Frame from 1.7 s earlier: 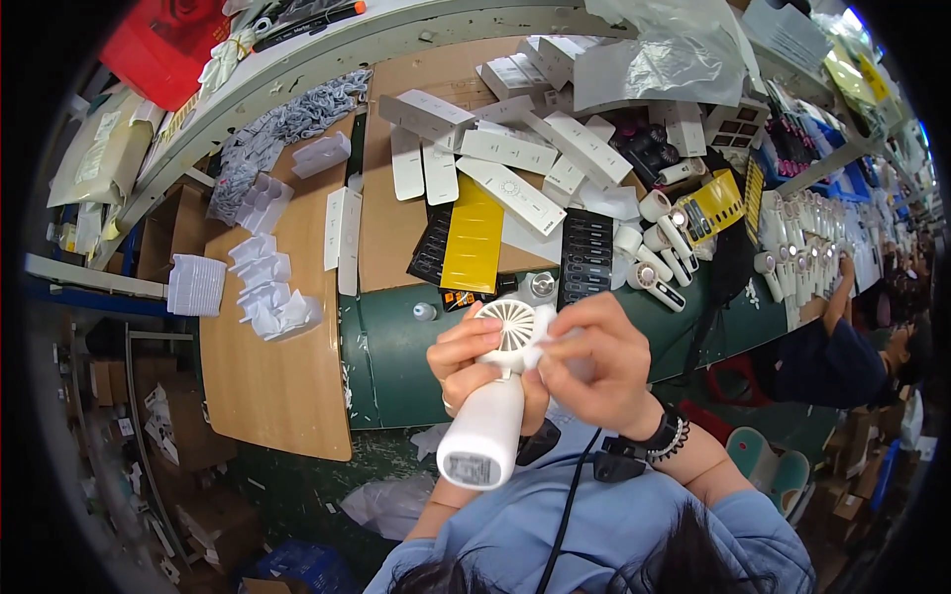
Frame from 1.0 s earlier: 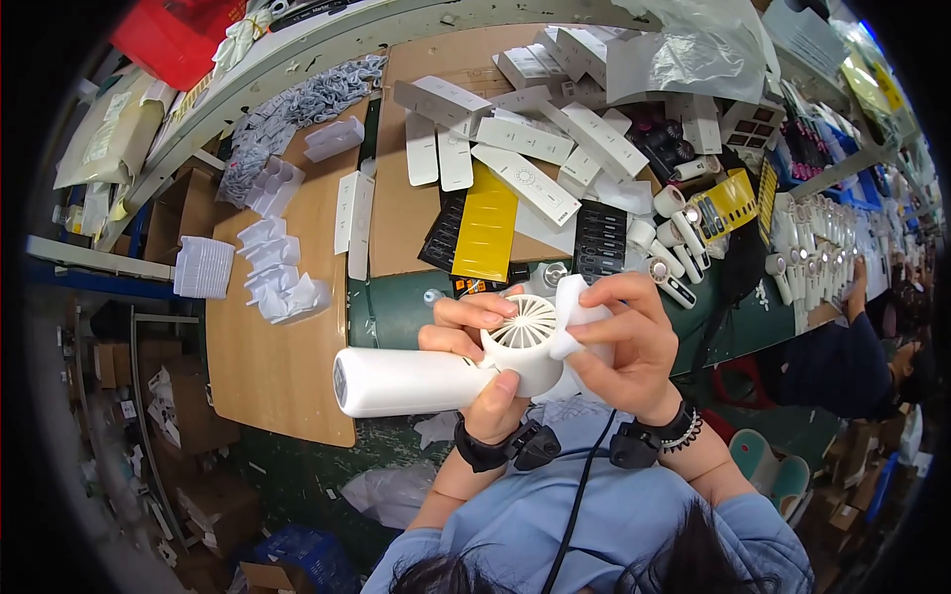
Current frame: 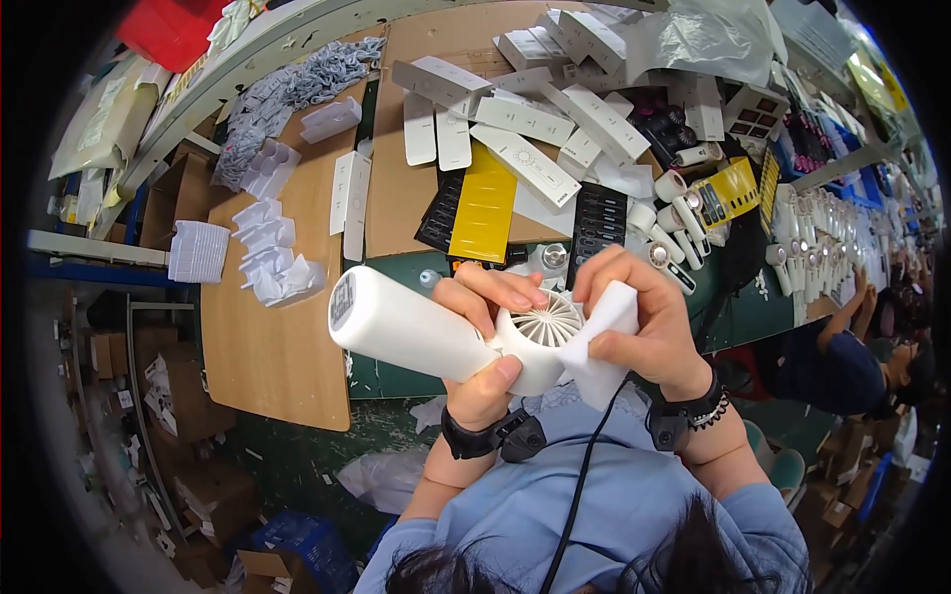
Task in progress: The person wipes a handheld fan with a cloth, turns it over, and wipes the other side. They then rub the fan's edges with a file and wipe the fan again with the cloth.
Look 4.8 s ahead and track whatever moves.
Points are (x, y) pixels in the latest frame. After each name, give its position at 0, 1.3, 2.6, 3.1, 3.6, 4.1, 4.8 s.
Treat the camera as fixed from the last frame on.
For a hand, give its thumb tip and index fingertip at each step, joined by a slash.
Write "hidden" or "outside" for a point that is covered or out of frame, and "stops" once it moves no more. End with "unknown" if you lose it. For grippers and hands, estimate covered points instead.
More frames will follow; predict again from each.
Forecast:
white handheld fan: (464, 339) (495, 374) (491, 340) (483, 321) (481, 324) (468, 316) (474, 327)
white sponge pad: (603, 345) (613, 386) (611, 385) (607, 386) (601, 376) (610, 386) (614, 366)
left hand: (520, 365)/(485, 323) (568, 404)/(522, 358) (551, 389)/(522, 343) (542, 372)/(511, 326) (542, 366)/(513, 325) (499, 371)/(491, 314) (537, 372)/(504, 319)
right hand: (588, 344)/(578, 284) (585, 382)/(564, 297) (579, 376)/(558, 302) (578, 372)/(558, 297) (568, 355)/(544, 286) (591, 392)/(564, 285) (589, 384)/(589, 332)

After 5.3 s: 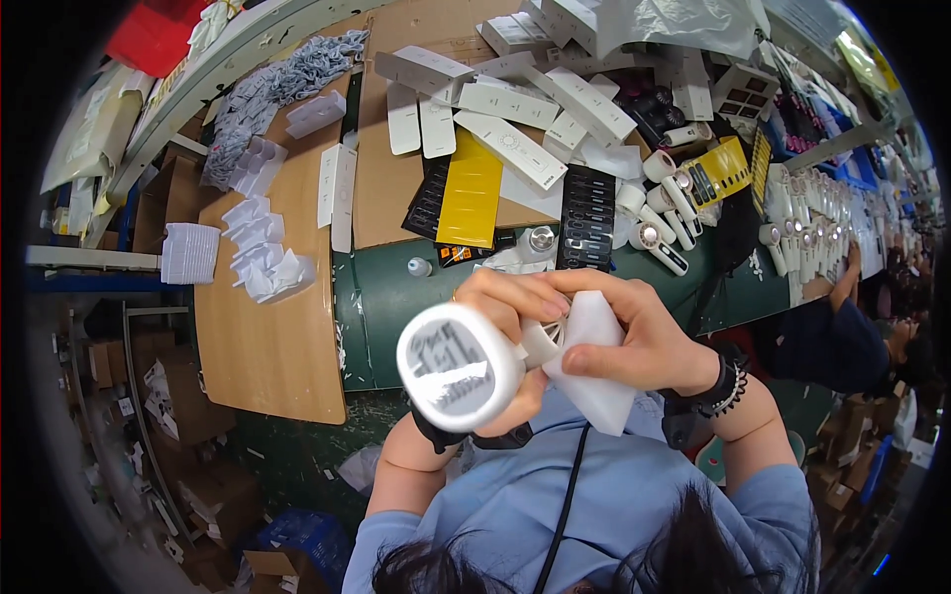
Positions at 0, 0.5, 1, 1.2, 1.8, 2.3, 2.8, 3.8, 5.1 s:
white handheld fan: (478, 359) (484, 326) (475, 300) (477, 302) (467, 301) (494, 380) (556, 364) (556, 337) (548, 304)
white sponge pad: (594, 364) (619, 366) (612, 378) (621, 381) (603, 362) (595, 374) (655, 324) (615, 306) (613, 286)
left hand: (571, 384)/(519, 334) (539, 372)/(514, 328) (523, 360)/(501, 310) (518, 357)/(502, 305) (524, 359)/(501, 308) (567, 391)/(520, 344) (561, 333)/(570, 389) (559, 348)/(551, 368) (548, 306)/(545, 288)
right hand: (566, 376)/(543, 286) (585, 376)/(556, 294) (568, 377)/(548, 290) (586, 384)/(552, 291) (570, 376)/(556, 277) (563, 368)/(541, 288) (667, 286)/(612, 218) (587, 264)/(578, 254) (599, 247)/(570, 243)

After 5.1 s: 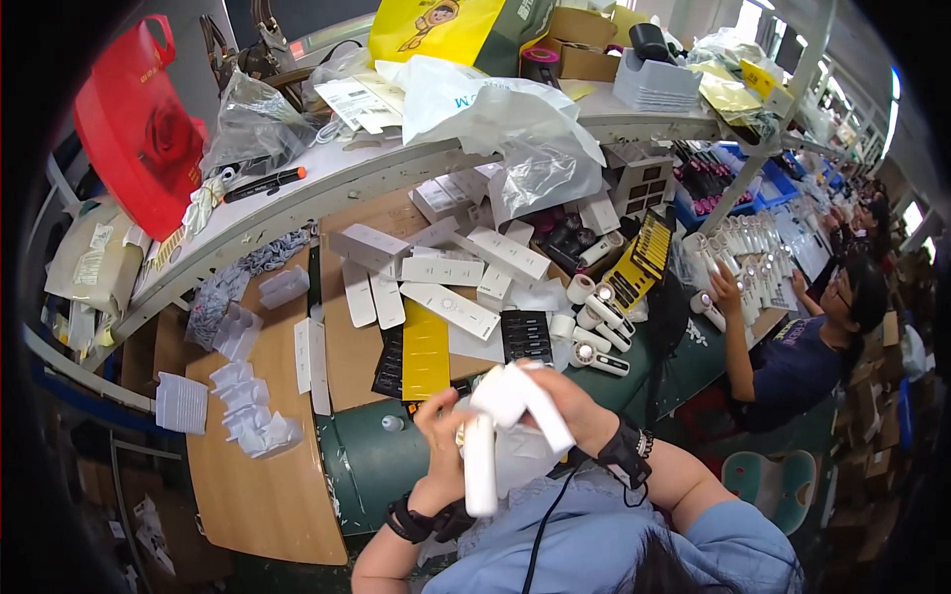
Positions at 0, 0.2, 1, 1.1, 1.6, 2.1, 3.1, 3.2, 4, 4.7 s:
white handheld fan: (487, 431) (492, 403) (488, 433) (482, 430) (481, 424) (474, 425) (502, 438) (502, 439) (485, 443) (497, 455)
white sponge pad: (539, 405) (555, 388) (574, 376) (592, 372) (540, 414) (547, 394) (555, 390) (557, 389) (565, 393) (542, 427)
left hand: (489, 432)/(481, 419) (465, 405)/(477, 398) (459, 444)/(505, 448) (456, 441)/(500, 443) (491, 439)/(497, 415) (448, 429)/(488, 438) (504, 435)/(531, 421) (507, 435)/(531, 421) (460, 401)/(526, 415) (496, 420)/(531, 422)
right hand: (520, 379)/(498, 381) (542, 352)/(517, 347) (573, 333)/(551, 351) (592, 327)/(575, 350) (519, 394)/(507, 356) (532, 359)/(518, 367) (528, 354)/(497, 369) (529, 354)/(497, 370) (555, 398)/(554, 368) (522, 437)/(498, 378)

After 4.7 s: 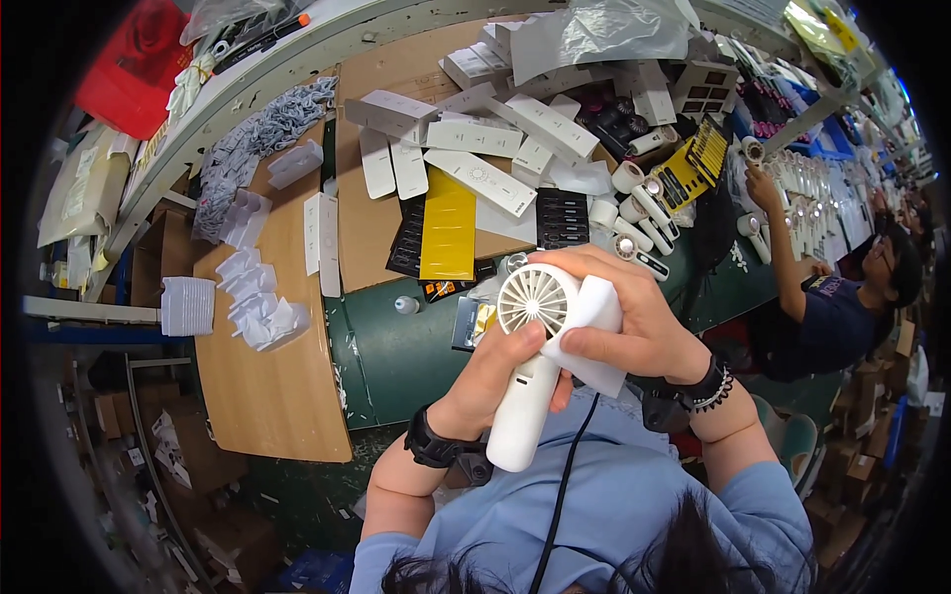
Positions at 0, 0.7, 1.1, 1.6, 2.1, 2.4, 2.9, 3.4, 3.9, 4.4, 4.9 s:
white handheld fan: (528, 364) (529, 358) (517, 357) (520, 366) (516, 365) (525, 341) (469, 290) (455, 299) (458, 320) (465, 314) (509, 350)
white sponge pad: (591, 336) (583, 338) (573, 346) (573, 347) (571, 357) (571, 328) (577, 350) (545, 348) (553, 370) (562, 364) (577, 340)
left hand: (532, 318)/(572, 324) (530, 311)/(567, 310) (519, 315)/(556, 303) (525, 333)/(551, 301) (529, 346)/(550, 303) (530, 316)/(539, 290) (490, 302)/(501, 266) (471, 303)/(480, 265) (467, 316)/(474, 282) (488, 308)/(494, 278) (509, 321)/(524, 299)
right hand: (564, 347)/(540, 264) (568, 318)/(536, 248) (554, 331)/(526, 252) (552, 326)/(516, 256) (557, 331)/(518, 270) (554, 293)/(514, 249) (521, 307)/(490, 245) (509, 314)/(475, 250) (526, 318)/(486, 267) (536, 312)/(499, 269) (543, 302)/(510, 258)

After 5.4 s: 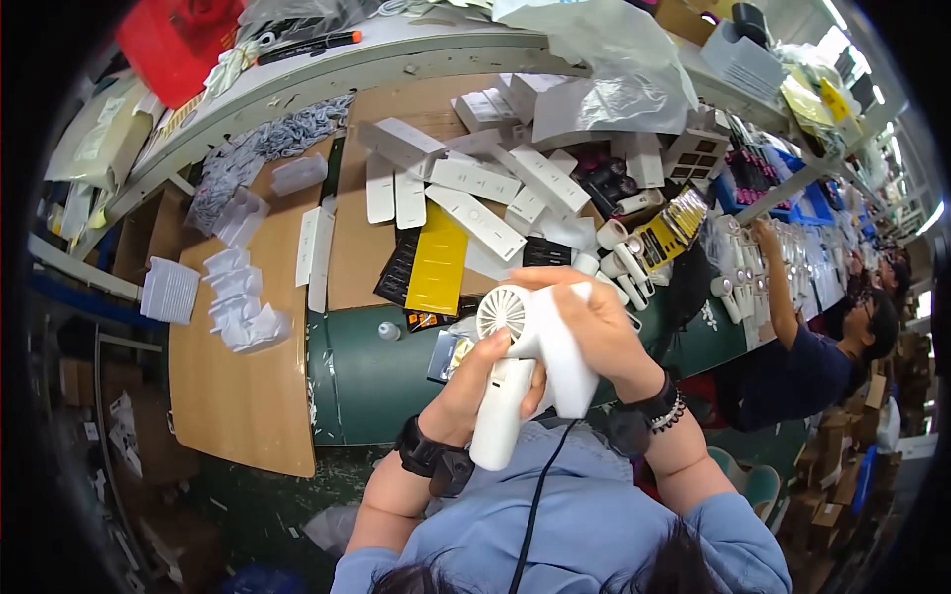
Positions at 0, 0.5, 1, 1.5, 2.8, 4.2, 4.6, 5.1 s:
white handheld fan: (508, 371) (511, 378) (510, 381) (511, 374) (490, 361) (487, 363) (466, 344) (461, 349)
white sponge pad: (565, 349) (595, 357) (554, 374) (552, 370) (536, 345) (590, 336) (575, 338) (570, 341)
left hand: (510, 329)/(549, 341) (501, 336)/(561, 349) (515, 347)/(537, 330) (515, 344)/(529, 314) (485, 327)/(518, 325) (459, 318)/(522, 330) (444, 348)/(485, 311) (431, 356)/(483, 318)
right hand: (555, 292)/(517, 281) (606, 280)/(536, 281) (538, 356)/(525, 289) (542, 333)/(514, 286) (526, 295)/(490, 272) (597, 312)/(591, 309) (583, 318)/(575, 315) (572, 319)/(564, 315)

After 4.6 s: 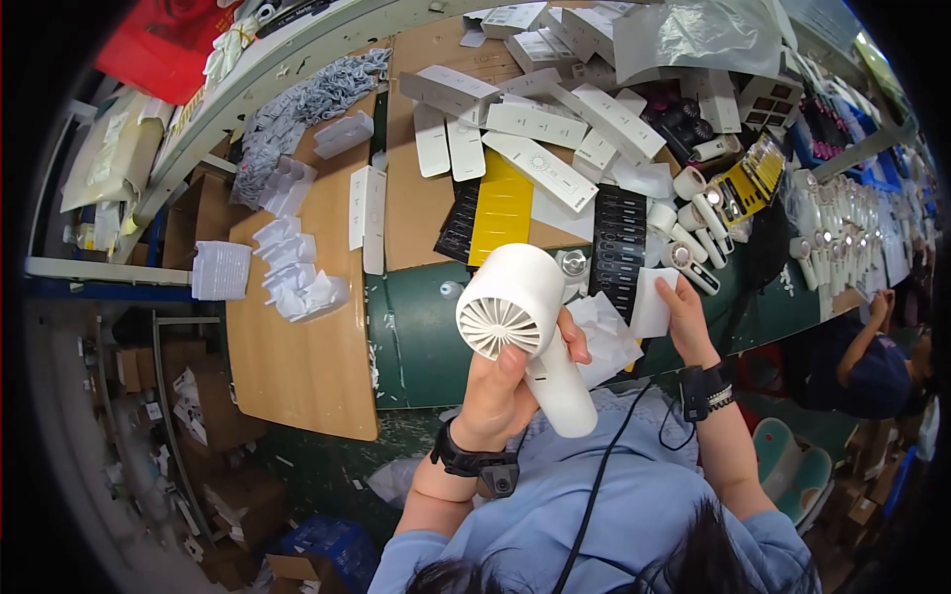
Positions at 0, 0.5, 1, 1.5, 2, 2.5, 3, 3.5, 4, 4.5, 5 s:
white handheld fan: (532, 339) (526, 345) (533, 344) (526, 346) (459, 385) (485, 382) (507, 377) (514, 376) (539, 365) (528, 365) (555, 346)
white sponge pad: (652, 303) (650, 305) (651, 302) (635, 312) (622, 314) (598, 328) (598, 310) (606, 300) stops
thin white cloth: (603, 337) (603, 337) (603, 337) (603, 337) (574, 344) (567, 341) (579, 337) (609, 320) stops
black sticker sheet: (618, 249) (618, 249) (618, 249) (618, 249) (618, 249) (618, 249) (618, 249) (619, 251) (640, 238) stops
gray nail file: hidden hidden hidden hidden hidden hidden hidden hidden hidden (625, 295) (657, 280)
left hand: (504, 352)/(555, 291) (488, 361)/(552, 300) (477, 340)/(559, 298) (497, 309)/(556, 314) (463, 364)/(460, 364) (498, 369)/(492, 366) (524, 371)/(518, 362) (529, 371)/(526, 360) (552, 365)/(549, 342) (538, 364)/(536, 337) (565, 344)/(565, 322)
right hand: (661, 281)/(653, 275) (650, 282)/(641, 276) (652, 276)/(636, 270) (628, 302)/(620, 282) (628, 296)/(631, 288) (594, 322)/(599, 310) (586, 307)/(596, 298) (630, 293)/(650, 281) (656, 261)/(658, 249) (625, 315)/(632, 303) (659, 277)/(665, 268)

